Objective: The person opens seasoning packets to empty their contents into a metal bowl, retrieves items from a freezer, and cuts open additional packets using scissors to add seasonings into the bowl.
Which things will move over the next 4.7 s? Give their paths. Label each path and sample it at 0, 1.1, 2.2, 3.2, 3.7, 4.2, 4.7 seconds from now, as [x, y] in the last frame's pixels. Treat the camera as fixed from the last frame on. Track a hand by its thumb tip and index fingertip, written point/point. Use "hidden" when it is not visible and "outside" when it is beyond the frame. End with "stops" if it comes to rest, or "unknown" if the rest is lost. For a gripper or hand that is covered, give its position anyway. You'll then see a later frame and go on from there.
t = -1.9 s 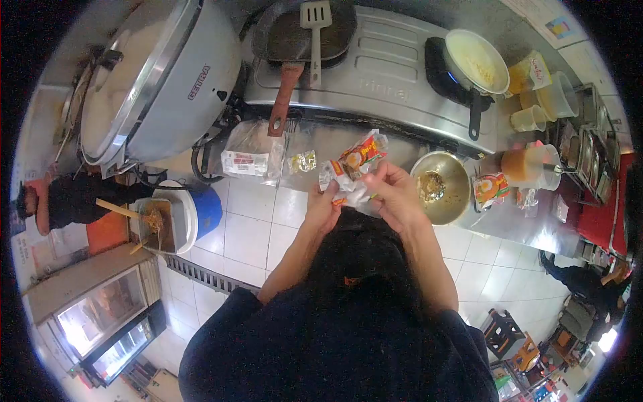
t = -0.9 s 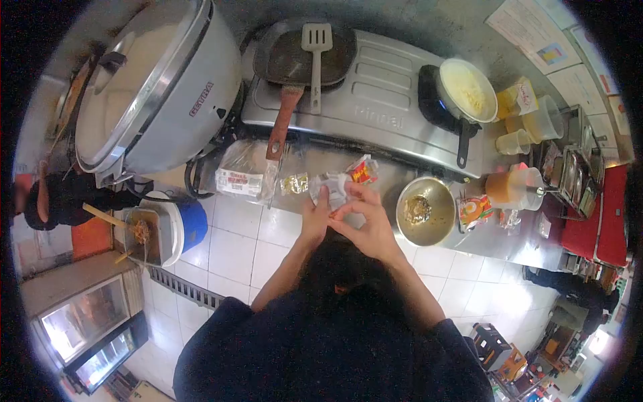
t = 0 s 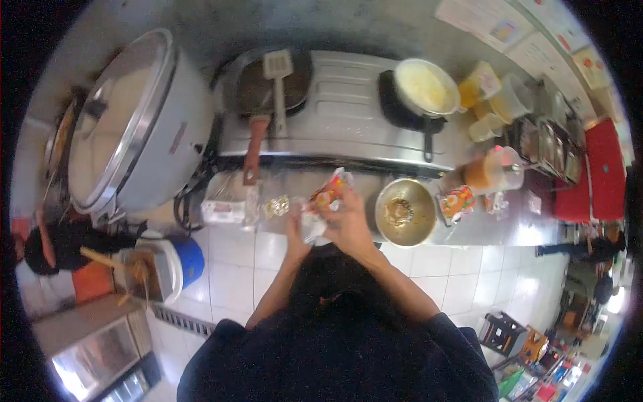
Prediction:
white plastic wrapper: [312, 225] [288, 185] stops
orange and dark brown sauce sachet: hidden [304, 211] [368, 227] [411, 223] [444, 212] [430, 211] [417, 203]
silver foil seasoning sachet: hidden [344, 221] [357, 204] stops
black-handled scissors: hidden hidden hidden [469, 226] [476, 255] [458, 255] [454, 244]
left hand: [303, 209]/[308, 203] [291, 215]/[299, 214] [365, 239]/[369, 221] [408, 229]/[410, 219] [447, 225]/[441, 203] [434, 217]/[430, 197] [425, 214]/[420, 194]
right hand: [325, 222]/[326, 209] [352, 208]/[358, 208] [389, 245]/[390, 242] [469, 228]/[462, 227] [460, 271]/[469, 261] [442, 261]/[452, 253] [442, 256]/[453, 247]

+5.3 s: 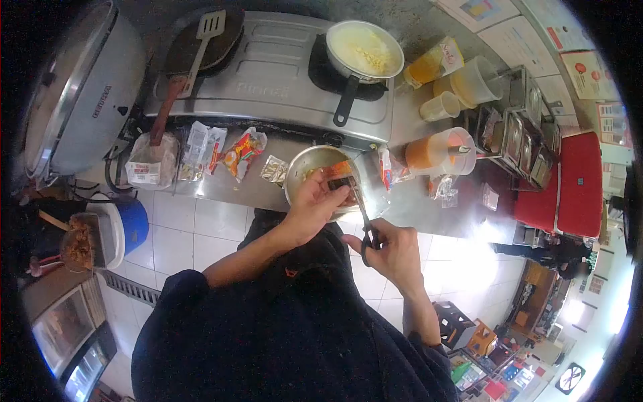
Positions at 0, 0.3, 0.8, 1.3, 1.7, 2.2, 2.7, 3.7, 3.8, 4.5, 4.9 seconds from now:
orange and dark brown sauce sachet: [340, 177] [351, 182] [355, 185] [394, 195] [341, 187] [312, 188] [314, 185] [316, 180] [317, 184] [320, 180] [322, 176]
black-handled scissors: [367, 227] [373, 227] [378, 223] [406, 216] [395, 196] stops
left hand: [345, 188]/[347, 167] [356, 192]/[357, 172] [362, 200]/[364, 179] [396, 207]/[401, 192] [336, 185]/[344, 175] [304, 191]/[311, 186] [336, 198]/[333, 188] [325, 186]/[323, 188] [333, 193]/[333, 199] [327, 188]/[337, 187] [326, 183]/[340, 187]
right hand: [350, 239]/[371, 235] [356, 238]/[377, 235] [361, 233]/[382, 232] [396, 218]/[405, 223] [390, 203]/[404, 198] [343, 198]/[341, 205] [312, 183]/[307, 189] [326, 195]/[326, 196] [327, 189]/[324, 193] [323, 193]/[322, 189] [331, 182]/[332, 190]

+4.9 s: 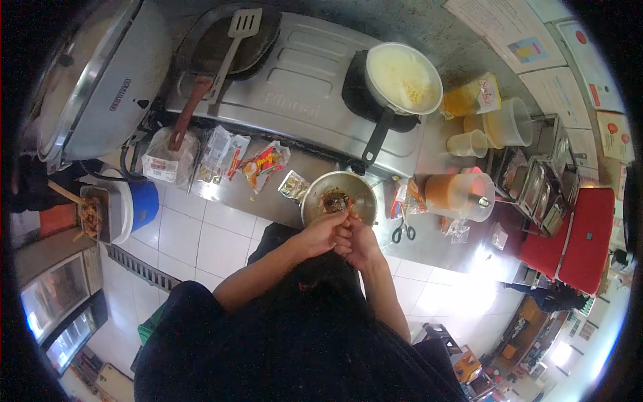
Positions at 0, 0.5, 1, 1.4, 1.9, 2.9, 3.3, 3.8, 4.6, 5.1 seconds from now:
silver foil seasoning sachet: [293, 186] [293, 186] [293, 186] [293, 186] [293, 186] [278, 185] [286, 189] [276, 231] [303, 222] [310, 222]
left hand: [343, 213]/[356, 219] [349, 211]/[358, 217] [349, 209]/[351, 213] [332, 222]/[337, 221] [271, 173]/[255, 149] [285, 193]/[263, 181] [275, 201]/[267, 197] [254, 251]/[247, 236] [277, 248]/[286, 230] [281, 244]/[291, 226]
right hand: [349, 214]/[349, 223] [347, 221]/[344, 217] [347, 225]/[347, 220] [354, 225]/[357, 230] [278, 163]/[275, 157] [335, 232]/[333, 228] [320, 228]/[319, 222] [264, 242]/[273, 238] [295, 219]/[304, 222] [295, 216]/[307, 227]

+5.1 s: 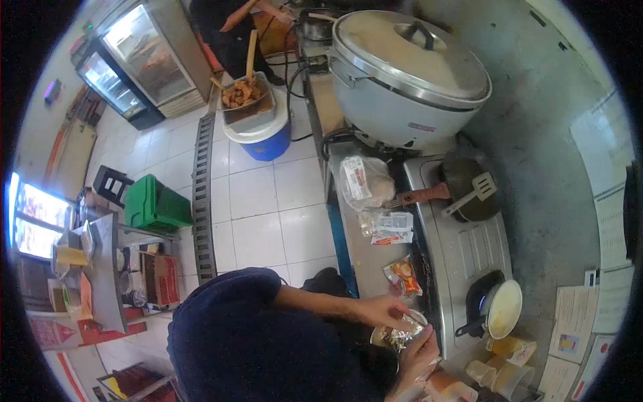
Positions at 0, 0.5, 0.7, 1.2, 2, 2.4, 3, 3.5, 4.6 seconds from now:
orange and dark brown sauce sachet: hidden hidden hidden hidden hidden hidden [418, 366] [411, 390] [400, 387]
silver foil seasoning sachet: [407, 331] [427, 378] [411, 342] [403, 343] [400, 327] [411, 332] [423, 343] [422, 369] [410, 371]
black-handled scissors: hidden hidden hidden hidden [400, 383] [403, 388] outside outside [405, 396]
left hand: [407, 330]/[410, 325] [371, 303]/[371, 291] [342, 312]/[331, 302] [400, 287]/[404, 298] [403, 338]/[409, 333] [415, 347]/[418, 345] [424, 359]/[428, 353] [422, 387]/[431, 381] [410, 387]/[414, 383]
right hand: [428, 326]/[418, 335] [420, 347]/[417, 342] [416, 352]/[414, 352] [424, 334]/[429, 329] [394, 388]/[398, 390] [402, 395]/[400, 393] outside outside [407, 397]/[404, 400]

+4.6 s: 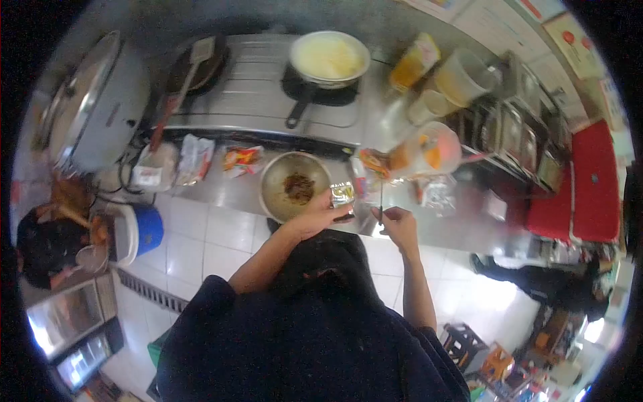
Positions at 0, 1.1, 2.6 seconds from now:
silver foil seasoning sachet: [342, 194] [290, 181] [293, 191]
black-handled scissors: [381, 211] [366, 199] [366, 199]
left hand: [348, 206]/[351, 197] [285, 184]/[286, 176] [290, 192]/[292, 184]
right hand: [376, 211]/[386, 215] [295, 182]/[296, 174] [303, 193]/[303, 183]

